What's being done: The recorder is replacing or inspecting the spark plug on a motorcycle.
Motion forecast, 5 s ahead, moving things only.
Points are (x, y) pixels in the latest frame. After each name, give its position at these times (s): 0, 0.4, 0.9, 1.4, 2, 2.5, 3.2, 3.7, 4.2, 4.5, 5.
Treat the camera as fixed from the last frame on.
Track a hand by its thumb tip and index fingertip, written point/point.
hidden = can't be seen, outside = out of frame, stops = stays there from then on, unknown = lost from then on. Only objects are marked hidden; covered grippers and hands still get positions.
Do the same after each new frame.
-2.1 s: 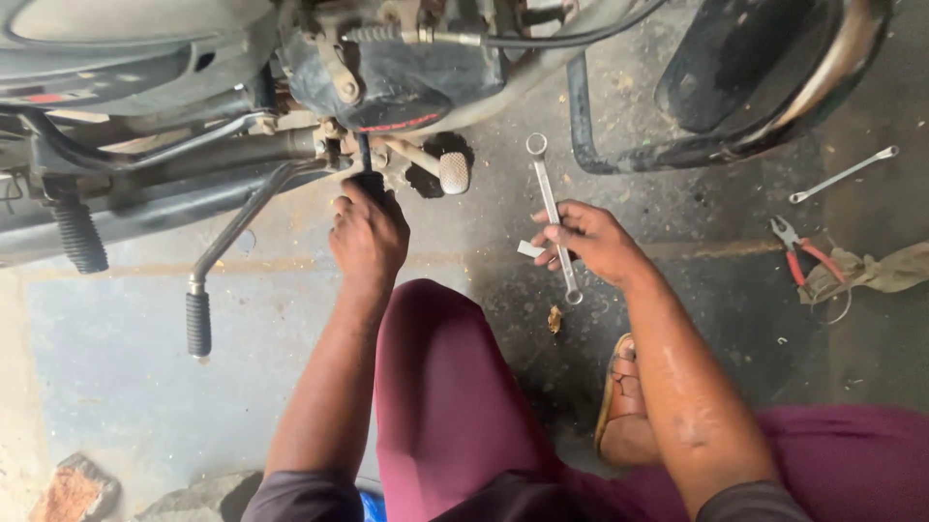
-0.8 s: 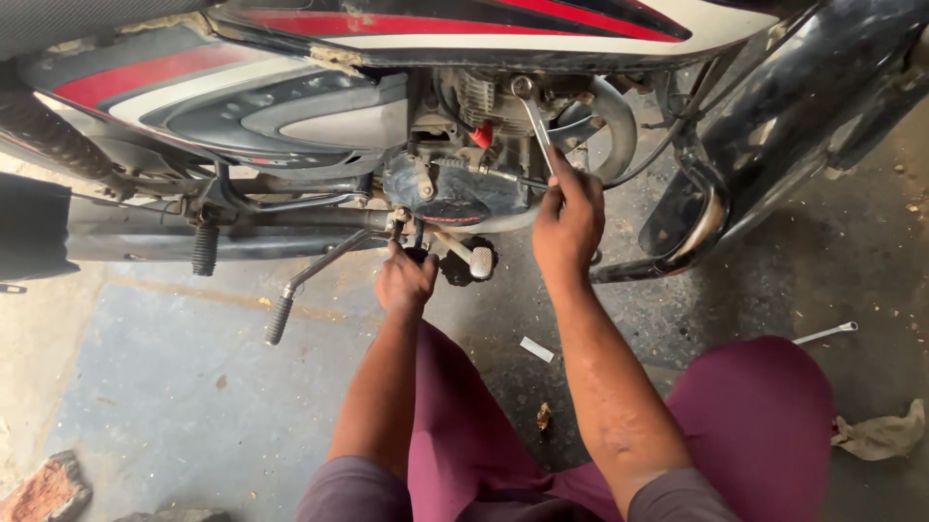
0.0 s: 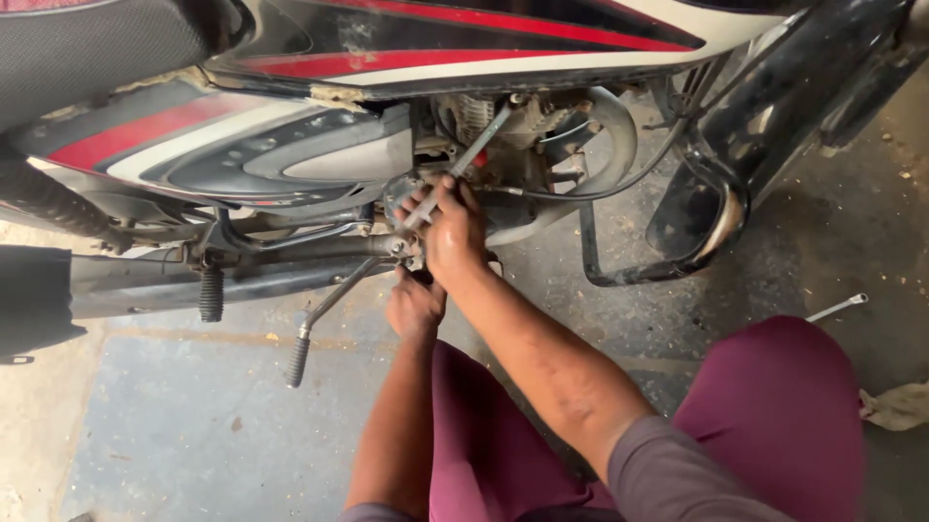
long silver ring spanner: (459, 170) (545, 161) (462, 170) (535, 160) (560, 127) (511, 168) (566, 162) (558, 164) (554, 165) (551, 156) (568, 133)
left hand: (441, 275)/(404, 270) (443, 273)/(407, 272) (444, 272)/(404, 270) (443, 270)/(409, 274) (441, 260)/(435, 266) (444, 261)/(445, 263) (443, 264)/(435, 268) (445, 262)/(436, 256) (440, 265)/(432, 261) (438, 260)/(437, 270) (443, 264)/(437, 279)
right hand: (447, 181)/(435, 183) (550, 161)/(544, 173) (471, 159)/(462, 149) (522, 151)/(522, 140) (562, 117)/(563, 119) (522, 121)/(514, 128) (554, 114)/(550, 132) (554, 122)/(546, 137) (549, 126)/(539, 139) (549, 129)/(541, 147) (545, 112)/(553, 121)

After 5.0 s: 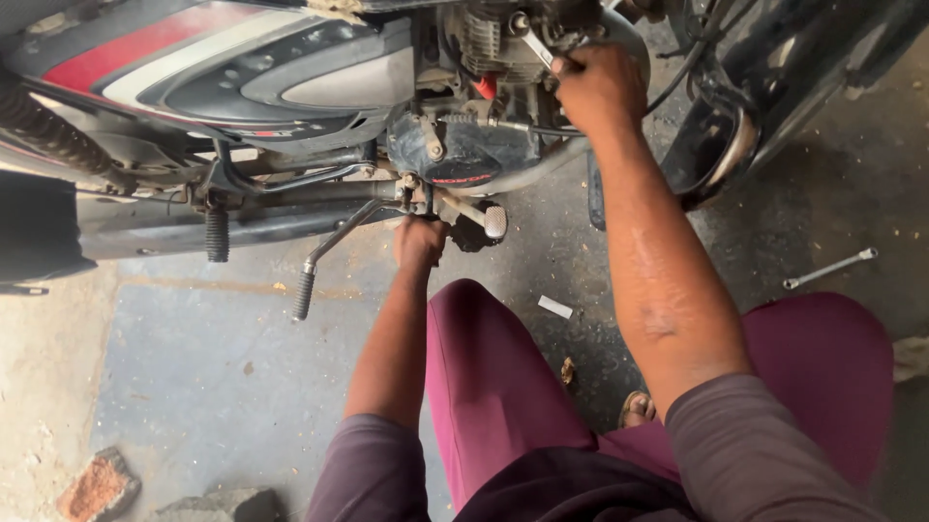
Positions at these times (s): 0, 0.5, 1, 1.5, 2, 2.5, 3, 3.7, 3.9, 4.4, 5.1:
long silver ring spanner: (576, 80) (532, 116) (534, 112) (517, 110) (520, 91) (525, 91) (595, 167) (685, 265) (709, 292) stops
red spark plug cap: (485, 87) (485, 87) (485, 87) (485, 87) (485, 87) (485, 87) (485, 87) (543, 137) (547, 144) (563, 126) (578, 129)
grey spark plug cable: (453, 58) (453, 58) (453, 58) (453, 58) (453, 58) (453, 58) (453, 58) (489, 36) (510, 31) (525, 8) (525, 8)
spark plug: (520, 22) (523, 14) (529, 5) outside outside outside outside stops
left hand: (442, 224)/(436, 240) (441, 228)/(434, 238) (445, 227)/(439, 241) (450, 222)/(445, 239) (460, 218)/(445, 224) (465, 220)/(449, 225) (464, 198)/(450, 210) (504, 93)/(510, 89) (520, 100)/(525, 94) (538, 87)/(539, 77) (550, 94)/(555, 79)
right hand: (551, 59)/(559, 70) (531, 71)/(518, 85) (534, 75)/(519, 95) (523, 120)/(508, 150) (526, 110)/(507, 139) (524, 111)/(503, 140) (583, 264)/(586, 269) (583, 107)/(527, 131) (569, 115)/(535, 116) (571, 125)/(562, 100) (591, 116)/(572, 128)

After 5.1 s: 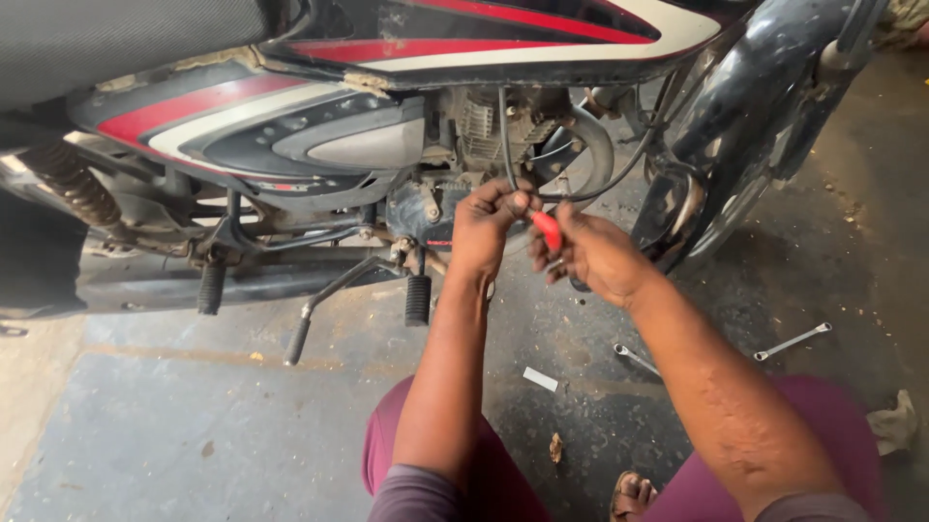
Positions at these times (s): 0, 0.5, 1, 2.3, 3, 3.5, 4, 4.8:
red spark plug cap: (547, 229) (558, 220) (554, 223) (559, 233) (564, 246) (553, 247) (603, 302) (645, 336)
left hand: (524, 198)/(528, 186) (537, 203)/(534, 188) (535, 198)/(533, 184) (542, 205)/(542, 190) (546, 209)/(545, 194) (543, 213)/(546, 198) (534, 196)/(545, 191) (527, 191)/(539, 187)
right hand: (557, 218)/(543, 227) (534, 244)/(559, 218) (542, 239)/(548, 225) (552, 246)/(545, 235) (559, 247)/(559, 233) (560, 251)/(544, 249) (576, 300)/(588, 283) (652, 357)/(649, 325)

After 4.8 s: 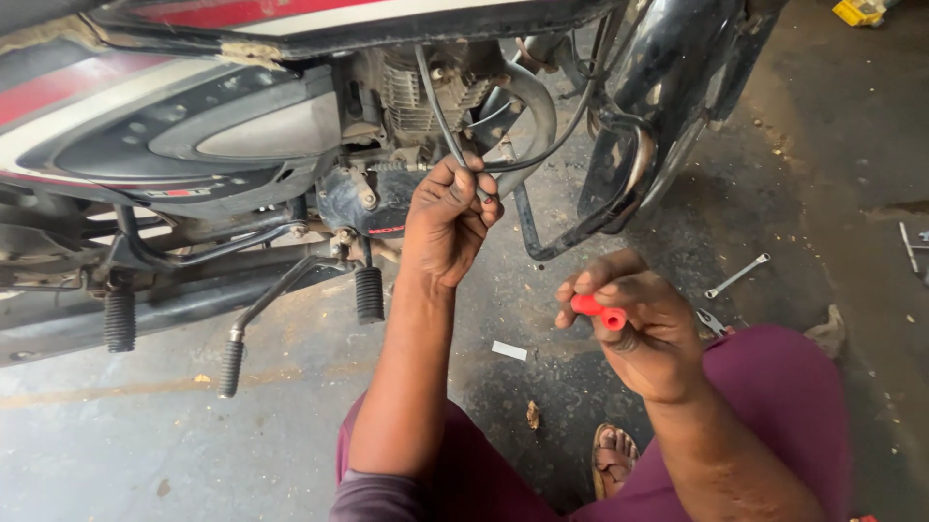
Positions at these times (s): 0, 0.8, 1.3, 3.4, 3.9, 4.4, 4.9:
red spark plug cap: (598, 310) (627, 266) (629, 269) (634, 326) stops
grey spark plug cable: (440, 120) (435, 123) (437, 124) (399, 115) (410, 131) (401, 121) (411, 126)
red-handled pliers: (714, 325) hidden hidden (714, 346) (726, 265) (515, 181) (518, 191)
left hand: (462, 171)/(474, 165) (458, 173)/(470, 167) (464, 174)/(475, 170) (438, 163)/(432, 131) (437, 172)/(446, 157) (454, 183)/(446, 155) (464, 189)/(453, 163)
right hand: (608, 326)/(601, 294) (662, 274)/(632, 245) (667, 282)/(639, 253) (717, 319)/(714, 308) (694, 289)/(691, 267) (560, 171)/(542, 131) (557, 175)/(549, 140)

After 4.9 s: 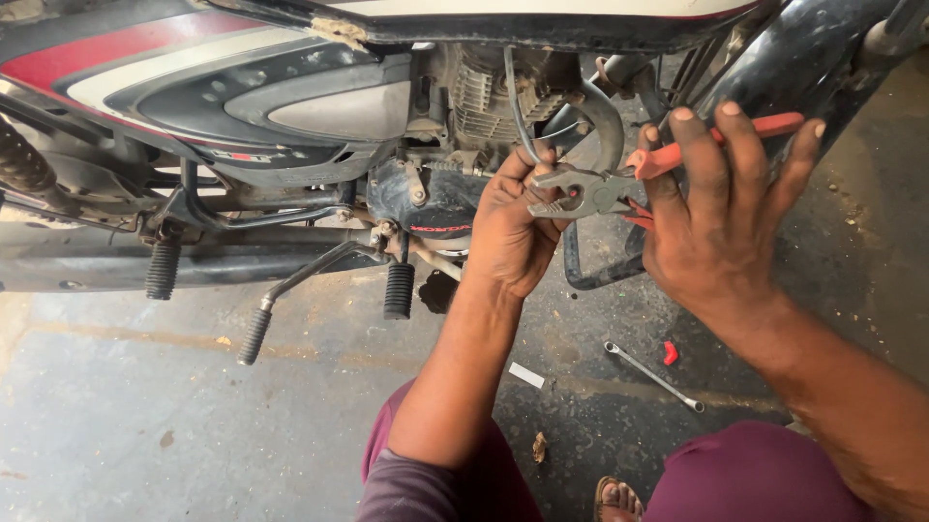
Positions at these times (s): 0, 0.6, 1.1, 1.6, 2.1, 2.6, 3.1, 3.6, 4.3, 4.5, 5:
red spark plug cap: (669, 352) (669, 352) (669, 352) (669, 352) (669, 352) (669, 352) (700, 324) (688, 171) (533, 204) (525, 209) (527, 215)
grey spark plug cable: (517, 113) (511, 118) (516, 121) (518, 123) (513, 111) (497, 135) (535, 134) (519, 119) (496, 119) stops
red-handled pliers: (624, 190) (616, 202) (624, 201) (632, 196) (866, 303) (652, 374) (629, 387) stops
left hand: (555, 181)/(547, 155) (556, 188)/(548, 163) (556, 184)/(556, 165) (558, 175)/(559, 162) (548, 165)/(548, 155) (538, 166)/(514, 135) (565, 159)/(539, 134) (559, 168)/(548, 139) (546, 177)/(545, 162) (549, 183)/(545, 168) (546, 182)/(549, 168)
right hand: (647, 184)/(644, 149) (637, 187)/(662, 189) (656, 200)/(665, 191) (656, 241)/(634, 216) (779, 380)/(793, 297) (682, 408)/(667, 377) (683, 343)/(704, 335) (697, 229)/(703, 195) (577, 200)/(589, 171) stops

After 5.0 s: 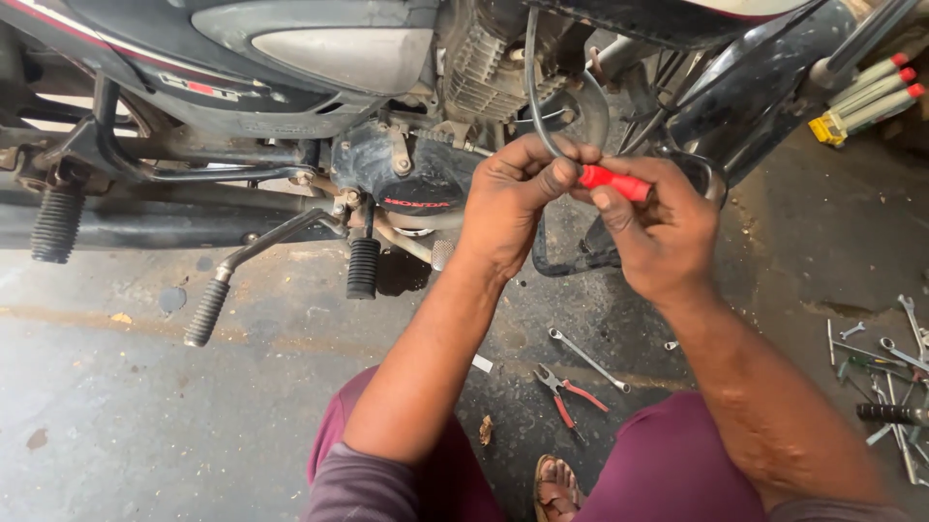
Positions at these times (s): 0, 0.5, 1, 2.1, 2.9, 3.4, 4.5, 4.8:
red spark plug cap: (614, 181) (619, 175) (607, 176) (598, 184) (618, 153) (610, 162) (601, 166) (595, 167)
grey spark plug cable: (531, 93) (523, 91) (518, 86) (517, 99) (500, 65) (496, 79) stops
left hand: (569, 165)/(571, 153) (563, 158)/(566, 146) (563, 160)/(560, 146) (561, 169)/(558, 157) (545, 148)/(539, 100) (551, 159)/(555, 136) (537, 172)/(544, 150) (539, 173)/(546, 149)
right hand: (602, 191)/(607, 162) (604, 189)/(610, 158) (590, 180)/(611, 155) (611, 185)/(595, 183) (612, 162)/(609, 138) (592, 176)/(614, 148) (580, 176)/(605, 152) (591, 182)/(593, 155)

